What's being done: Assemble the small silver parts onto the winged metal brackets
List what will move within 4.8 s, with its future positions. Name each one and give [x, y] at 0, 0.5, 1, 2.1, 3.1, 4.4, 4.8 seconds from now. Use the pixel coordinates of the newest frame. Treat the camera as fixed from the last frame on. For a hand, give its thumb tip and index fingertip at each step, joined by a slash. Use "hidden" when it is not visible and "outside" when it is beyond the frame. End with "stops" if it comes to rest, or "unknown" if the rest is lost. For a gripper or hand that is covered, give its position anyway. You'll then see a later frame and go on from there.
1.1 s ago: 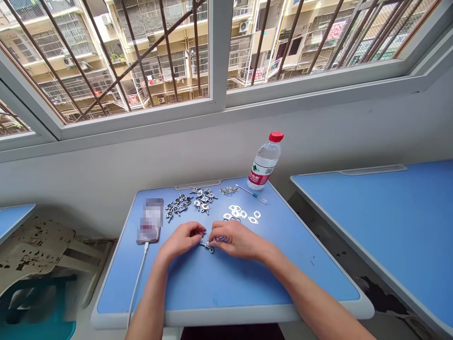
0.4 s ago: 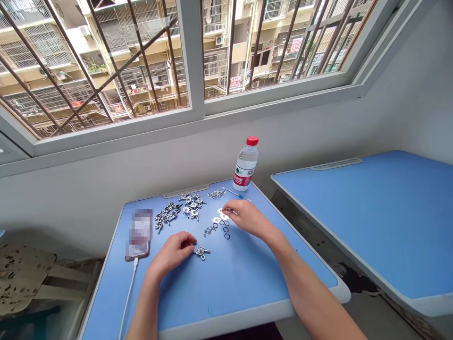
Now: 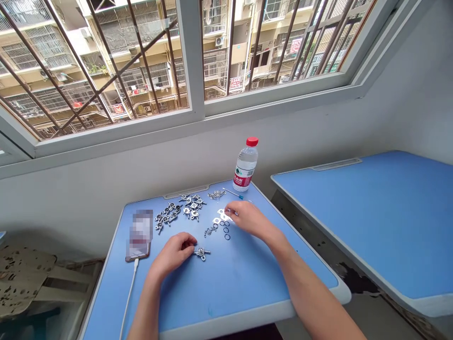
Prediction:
small thin silver ring: hidden hidden hidden [233, 210] [236, 211] [232, 212] [207, 223]
left hand: [193, 248]/[197, 248] [195, 246]/[197, 246] [195, 246]/[197, 245] [193, 248]/[197, 247] [193, 246]/[196, 246] [194, 246]/[197, 246] [190, 228]/[192, 233]
right hand: [229, 212]/[226, 218] [244, 211]/[241, 218] [238, 214]/[238, 220] [232, 216]/[231, 212] [238, 219]/[233, 217] [232, 217]/[232, 217] [210, 223]/[207, 224]

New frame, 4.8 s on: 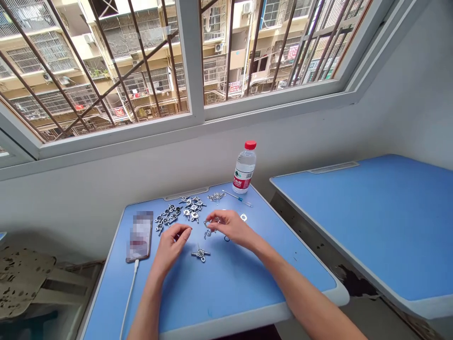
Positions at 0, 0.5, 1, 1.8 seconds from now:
small thin silver ring: [207, 224] [193, 234] [197, 236] hidden
left hand: [190, 229]/[192, 234] [191, 230]/[190, 244] [190, 229]/[192, 243] [189, 240]/[193, 241]
right hand: [210, 224]/[207, 225] [202, 236]/[198, 239] [205, 230]/[201, 237] [213, 245]/[205, 252]

